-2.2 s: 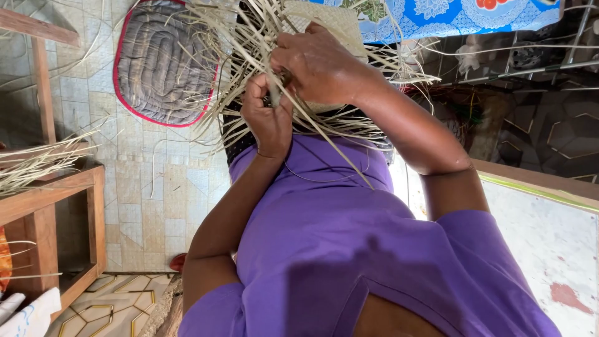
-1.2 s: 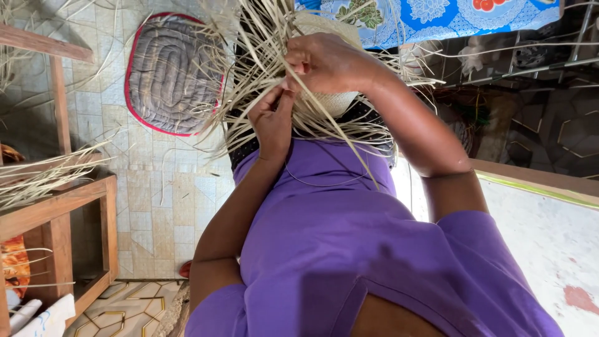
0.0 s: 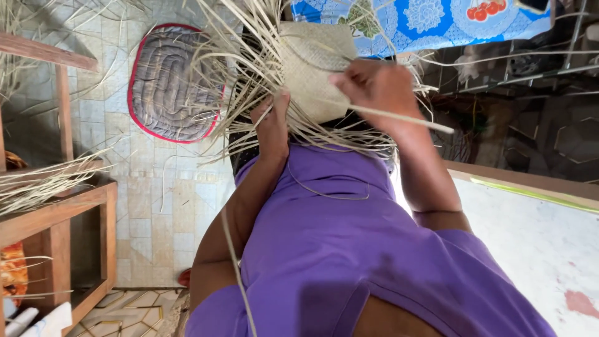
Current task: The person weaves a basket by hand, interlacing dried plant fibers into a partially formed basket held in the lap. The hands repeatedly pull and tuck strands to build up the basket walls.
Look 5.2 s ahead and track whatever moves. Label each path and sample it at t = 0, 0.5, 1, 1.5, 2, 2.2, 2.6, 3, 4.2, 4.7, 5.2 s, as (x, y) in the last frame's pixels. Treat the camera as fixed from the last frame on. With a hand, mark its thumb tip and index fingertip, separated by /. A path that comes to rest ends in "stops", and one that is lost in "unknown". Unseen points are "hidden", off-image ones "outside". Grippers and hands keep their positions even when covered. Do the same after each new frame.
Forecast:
partially woven straw basket: (314, 71) (323, 75) (333, 75) (346, 69) (338, 63) (342, 64) (345, 64) (334, 66) (318, 63) (328, 59) (334, 64)
left hand: (283, 92)/(276, 118) (298, 100)/(284, 120) (310, 100)/(307, 113) (305, 82)/(306, 91) (266, 170)/(272, 182) (256, 87)/(259, 83) (291, 87)/(292, 84) (289, 91)/(291, 92) (292, 90)/(291, 95) (295, 97)/(297, 95) (290, 98)/(293, 106)
right hand: (333, 77)/(345, 89) (350, 67)/(331, 65) (359, 64)/(343, 55) (381, 76)/(404, 47) (334, 111)/(380, 33) (345, 100)/(391, 35) (345, 94)/(392, 35) (332, 99)/(362, 49) (269, 32)/(282, 65) (282, 90)/(283, 89) (307, 122)/(319, 126)

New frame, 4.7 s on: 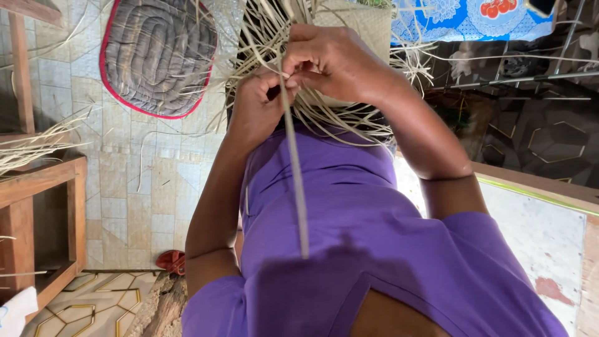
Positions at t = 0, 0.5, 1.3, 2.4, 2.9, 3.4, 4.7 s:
partially woven straw basket: (339, 51) (343, 56) (351, 64) (347, 61) (347, 62) (344, 63) (341, 65)
left hand: (297, 89)/(299, 86) (293, 89)/(295, 99) (310, 100)/(310, 107) (295, 103)/(301, 98) (300, 102)/(300, 113) (301, 95)/(299, 107) (300, 93)/(297, 101)
right hand: (285, 81)/(288, 81) (309, 118)/(320, 122) (323, 114)/(335, 112) (300, 85)/(308, 92) (319, 112)/(331, 119) (323, 112)/(338, 114) (303, 85)/(309, 74)

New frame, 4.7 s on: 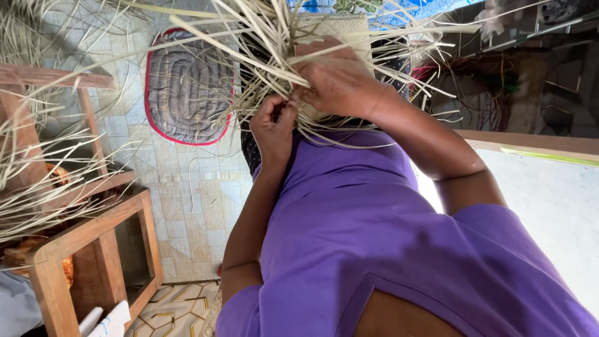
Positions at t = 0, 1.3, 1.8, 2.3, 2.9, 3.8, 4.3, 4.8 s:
partially woven straw basket: (328, 64) (321, 64) (319, 66) (319, 62) (308, 62) (320, 62) (316, 65) (309, 57)
left hand: (294, 100)/(292, 109) (284, 94)/(288, 110) (282, 62)/(273, 72) (204, 69)/(211, 70) (279, 87)/(275, 124) (286, 92)/(289, 104) (286, 93)/(289, 124) (245, 104)/(251, 94)
right hand: (295, 92)/(299, 80) (307, 107)/(311, 115) (301, 122)/(316, 122) (300, 120)/(311, 118) (294, 104)/(301, 104) (237, 136)/(239, 148) (243, 195)/(239, 203) (256, 118)/(261, 118)

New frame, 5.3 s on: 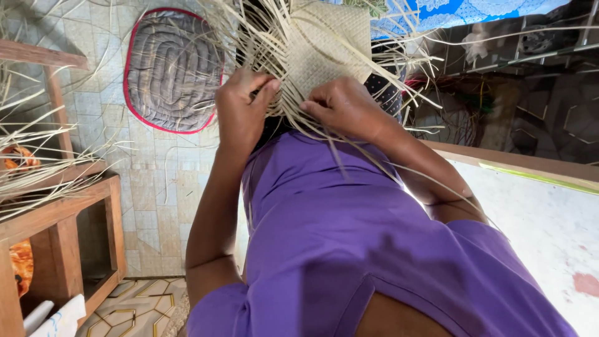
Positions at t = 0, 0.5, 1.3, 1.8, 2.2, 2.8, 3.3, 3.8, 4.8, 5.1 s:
left hand: (279, 81)/(275, 78) (285, 82)/(287, 90) (289, 99)/(285, 100) (286, 97)/(289, 100) (290, 101)/(293, 102) (294, 96)/(296, 100) (290, 97)/(293, 99) (296, 97)/(293, 98) (296, 95)/(294, 107) (295, 96)/(294, 107)
right hand: (302, 111)/(318, 118) (303, 92)/(304, 102) (285, 93)/(278, 91) (298, 120)/(309, 119) (309, 134)/(326, 139) (312, 108)/(317, 113) (277, 83)/(275, 76) (272, 75)/(282, 82) (312, 109)/(323, 108) (280, 79)/(290, 96)

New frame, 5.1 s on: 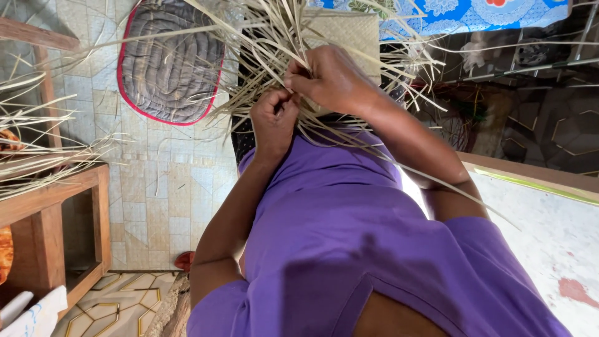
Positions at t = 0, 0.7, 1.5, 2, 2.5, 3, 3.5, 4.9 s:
partially woven straw basket: (335, 60) (334, 56) (332, 58) (333, 59) (330, 54) (327, 53) (325, 57) (347, 65)
left hand: (296, 97)/(295, 108) (295, 91)/(296, 95) (296, 85)/(301, 92) (293, 65)/(285, 74) (204, 61)/(221, 67) (294, 86)/(293, 85) (289, 85)/(278, 81) (312, 82)/(312, 98)
right hand: (284, 79)/(294, 97) (292, 77)/(286, 67) (498, 82)/(386, 124) (304, 121)/(320, 118) (306, 113)/(312, 114) (297, 87)/(313, 87) (282, 68)/(289, 79) (241, 205)/(246, 209)

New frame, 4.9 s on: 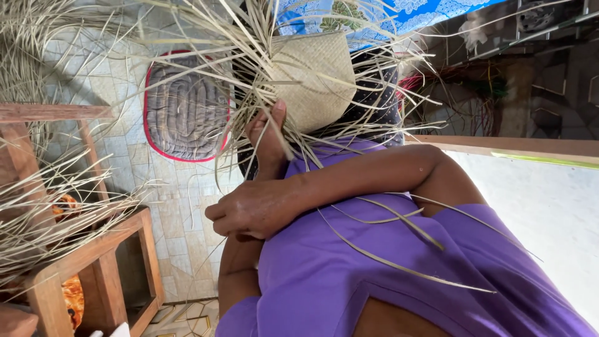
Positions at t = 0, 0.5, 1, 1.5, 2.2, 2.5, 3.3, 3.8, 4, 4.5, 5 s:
partially woven straw basket: (309, 81) (296, 71) (298, 63) (297, 65) (293, 63) (297, 65) (296, 67) (293, 67) stops
left hand: (285, 102)/(289, 116) (245, 153)/(249, 173) (267, 95)/(269, 97) (265, 106)/(268, 109) (261, 109)/(262, 107) (261, 111)/(269, 114) (268, 107)/(272, 112) (271, 104)/(273, 107) (266, 107)/(267, 114) (265, 108)/(265, 116) (270, 103)/(269, 116)
right hand: (232, 228)/(236, 231) (291, 165)/(302, 159) (279, 98)/(305, 112) (272, 103)/(292, 115) (245, 90)/(256, 101) (277, 131)/(296, 125) (283, 118)/(298, 109) (247, 101)/(253, 106) (238, 102)/(251, 96) (247, 87)/(247, 87) (273, 130)/(297, 128)

